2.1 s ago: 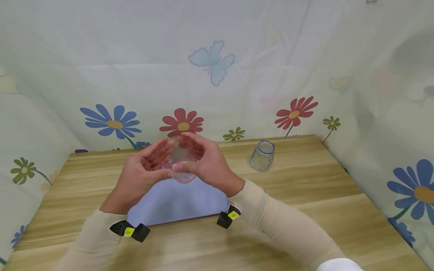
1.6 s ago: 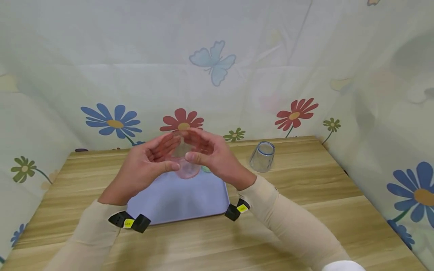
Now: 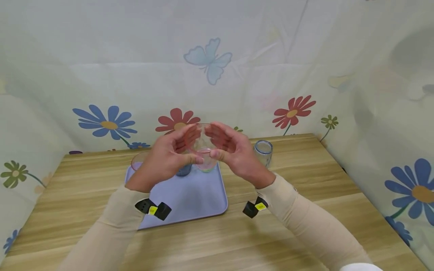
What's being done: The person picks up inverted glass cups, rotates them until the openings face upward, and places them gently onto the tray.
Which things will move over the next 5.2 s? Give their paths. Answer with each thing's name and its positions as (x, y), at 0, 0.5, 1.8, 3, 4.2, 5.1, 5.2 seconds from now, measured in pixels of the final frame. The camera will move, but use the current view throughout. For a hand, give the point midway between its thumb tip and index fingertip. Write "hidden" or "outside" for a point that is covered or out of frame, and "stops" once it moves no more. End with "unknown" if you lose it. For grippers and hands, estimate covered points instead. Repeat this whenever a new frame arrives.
pink glass cup: (205, 148) (206, 149) (208, 154) (208, 159) (210, 163) stops
left hand: (198, 141) (200, 142) (204, 150) (204, 155) (205, 160) stops

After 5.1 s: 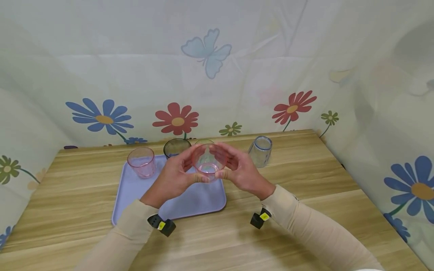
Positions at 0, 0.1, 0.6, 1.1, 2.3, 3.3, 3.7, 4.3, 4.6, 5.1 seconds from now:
pink glass cup: (208, 162) (208, 162) (208, 163) (209, 164) (209, 168) (209, 172) (209, 173) stops
left hand: (204, 159) (204, 159) (204, 160) (204, 161) (205, 165) (204, 169) (204, 170) stops
right hand: (210, 157) (210, 157) (211, 158) (210, 159) (209, 163) (209, 167) (209, 169) stops

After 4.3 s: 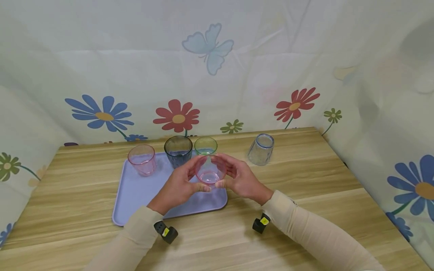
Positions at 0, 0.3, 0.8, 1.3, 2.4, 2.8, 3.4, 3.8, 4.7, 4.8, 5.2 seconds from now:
left hand: (205, 169) (205, 170) (206, 171) (206, 171) (207, 172) (206, 171) (204, 170) (203, 169) (202, 173) (202, 175) (191, 183)

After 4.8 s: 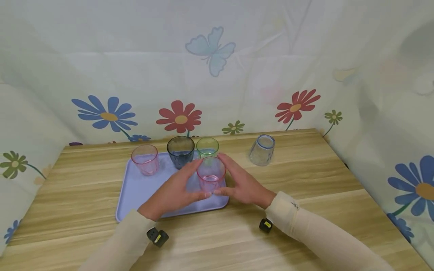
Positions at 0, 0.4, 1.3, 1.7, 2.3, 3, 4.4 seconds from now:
left hand: (203, 174) (193, 182) (152, 191) (145, 196) (135, 196) (124, 195) (121, 196)
right hand: (212, 171) (215, 171) (230, 166) (237, 161) (245, 154) (255, 144) (252, 143)

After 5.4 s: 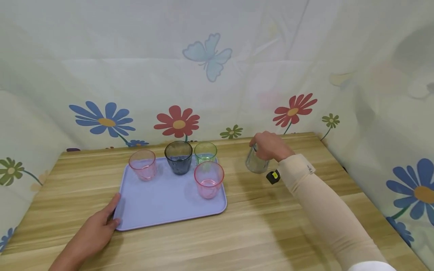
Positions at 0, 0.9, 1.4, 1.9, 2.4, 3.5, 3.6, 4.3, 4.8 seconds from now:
clear blue glass cup: (258, 157) (260, 157) (262, 157) (263, 154) (260, 153) (251, 153) (250, 153) (246, 152) (240, 152)
right hand: (249, 150) (251, 146) (252, 144) (253, 140) (250, 139) (240, 139) (240, 138) (234, 138) (229, 137)

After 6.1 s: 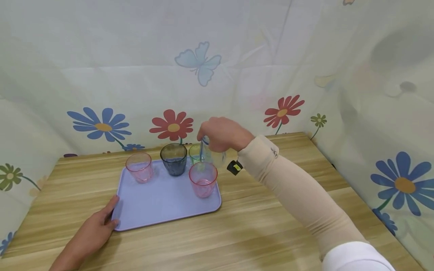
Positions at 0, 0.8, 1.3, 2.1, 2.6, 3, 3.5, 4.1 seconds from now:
clear blue glass cup: (213, 152) (203, 152) (198, 154) (187, 157) (178, 160) (173, 162) (169, 164) (164, 167)
right hand: (203, 141) (192, 143) (188, 144) (178, 147) (171, 150) (166, 152) (161, 152) (155, 155)

